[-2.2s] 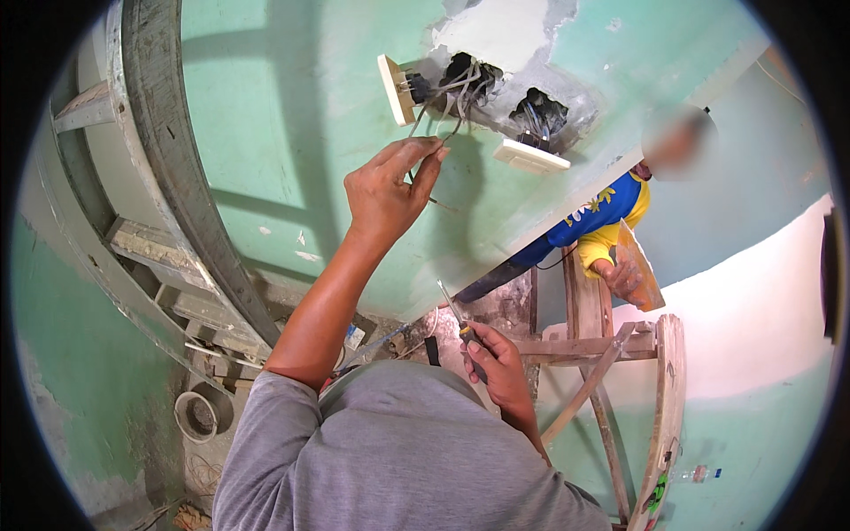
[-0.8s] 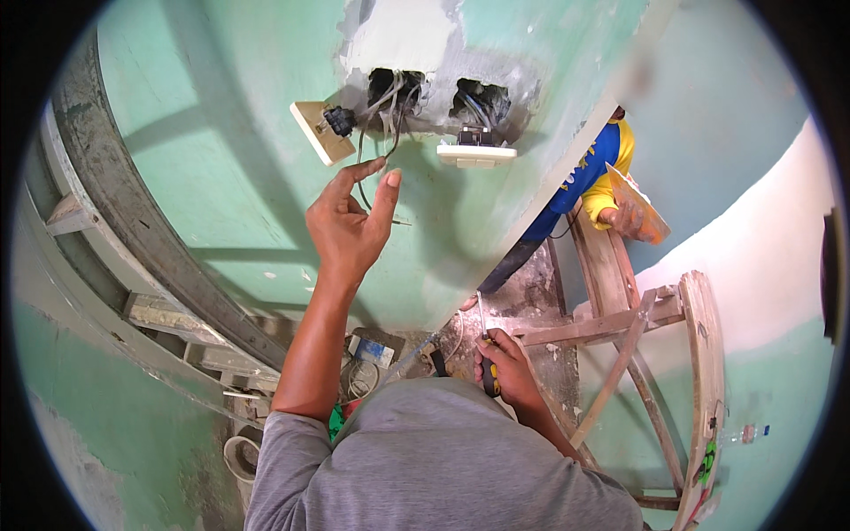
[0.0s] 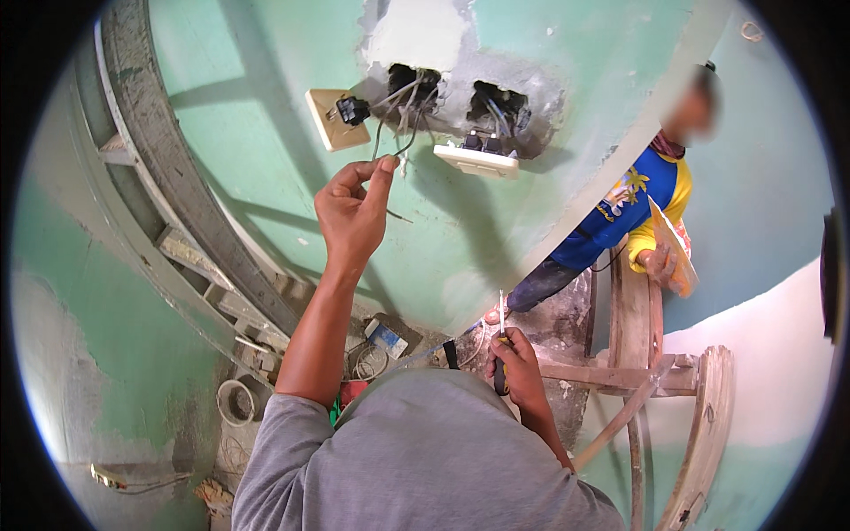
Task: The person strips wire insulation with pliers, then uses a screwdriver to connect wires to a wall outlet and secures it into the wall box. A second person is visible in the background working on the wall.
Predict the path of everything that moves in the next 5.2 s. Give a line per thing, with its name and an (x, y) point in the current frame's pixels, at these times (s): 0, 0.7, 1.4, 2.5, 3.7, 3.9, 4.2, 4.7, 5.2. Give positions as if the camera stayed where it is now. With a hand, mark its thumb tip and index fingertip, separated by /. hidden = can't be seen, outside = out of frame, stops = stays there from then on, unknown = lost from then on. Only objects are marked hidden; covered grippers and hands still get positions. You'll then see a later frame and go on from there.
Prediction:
black and yellow screwdriver: (501, 341) (499, 342) (500, 355) (486, 355) stops
left hand: (387, 161)/(389, 167) (373, 176)/(384, 167) (370, 164)/(392, 157) (380, 167)/(400, 165) (385, 156)/(396, 168) stops
right hand: (495, 342)/(494, 340) (489, 346)/(490, 343) (488, 358)/(490, 354) (474, 359)/(478, 357) stops

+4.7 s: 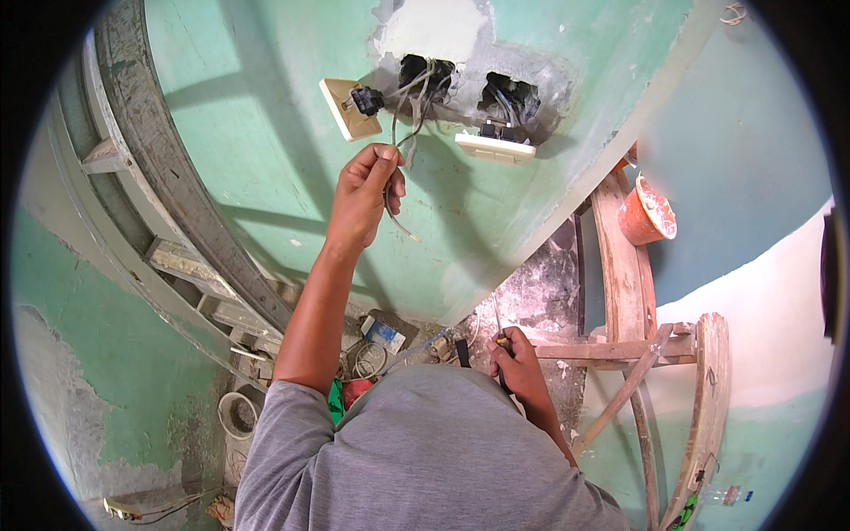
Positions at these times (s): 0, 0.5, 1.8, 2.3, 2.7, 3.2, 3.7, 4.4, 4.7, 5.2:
black and yellow screwdriver: (501, 340) (497, 338) (499, 343) (486, 343) (492, 346) (497, 345) (496, 341) (485, 341) (477, 343) (466, 343)
right hand: (490, 346)/(494, 342) (486, 344)/(491, 342) (488, 349)/(493, 344) (475, 350)/(480, 346) (480, 352)/(486, 347) (483, 354)/(491, 346) (482, 347)/(490, 342) (472, 348)/(478, 341) (464, 348)/(472, 342) (453, 348)/(462, 343)

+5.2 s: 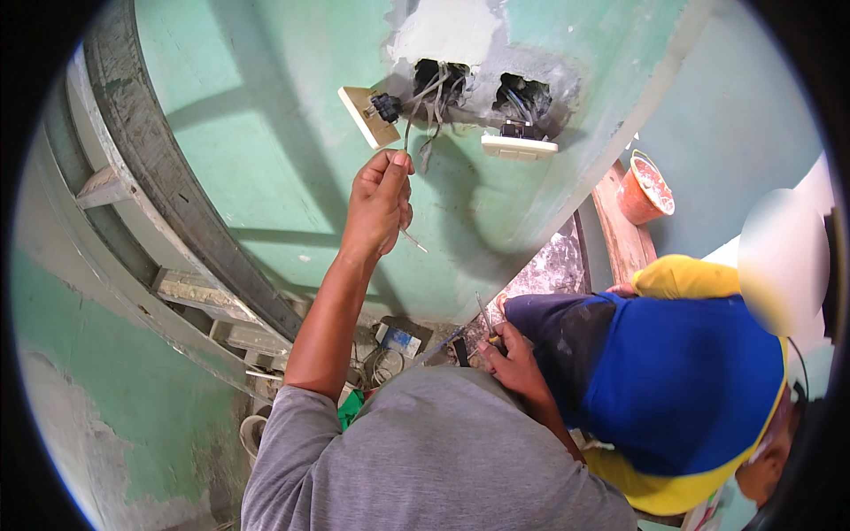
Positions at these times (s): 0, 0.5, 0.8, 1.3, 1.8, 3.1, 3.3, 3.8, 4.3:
black and yellow screwdriver: (493, 339) (511, 328) (507, 315) (575, 318) (576, 277) (533, 264) (535, 265) (570, 200) (554, 157)
long grey electrical wire: (405, 155) (402, 158) (383, 151) (373, 157) (398, 166) stops
white wall outlet with faceplate: (519, 145) (519, 145) (519, 145) (519, 145) (519, 145) (510, 143) (501, 142) stops
left hand: (402, 150)/(409, 171) (396, 155)/(403, 171) (374, 151)/(381, 160) (357, 183)/(359, 180) (509, 256)/(456, 184) (516, 149)/(434, 116) (506, 155)/(441, 113) (496, 159)/(451, 117) (508, 160)/(455, 120)
right hand: (481, 344)/(488, 339) (499, 328)/(500, 328) (495, 313)/(497, 318) (595, 293)/(592, 284) (560, 276)/(559, 279) (539, 279)/(531, 266) (541, 279)/(531, 266) (548, 204)/(540, 179) (533, 163)/(519, 133)

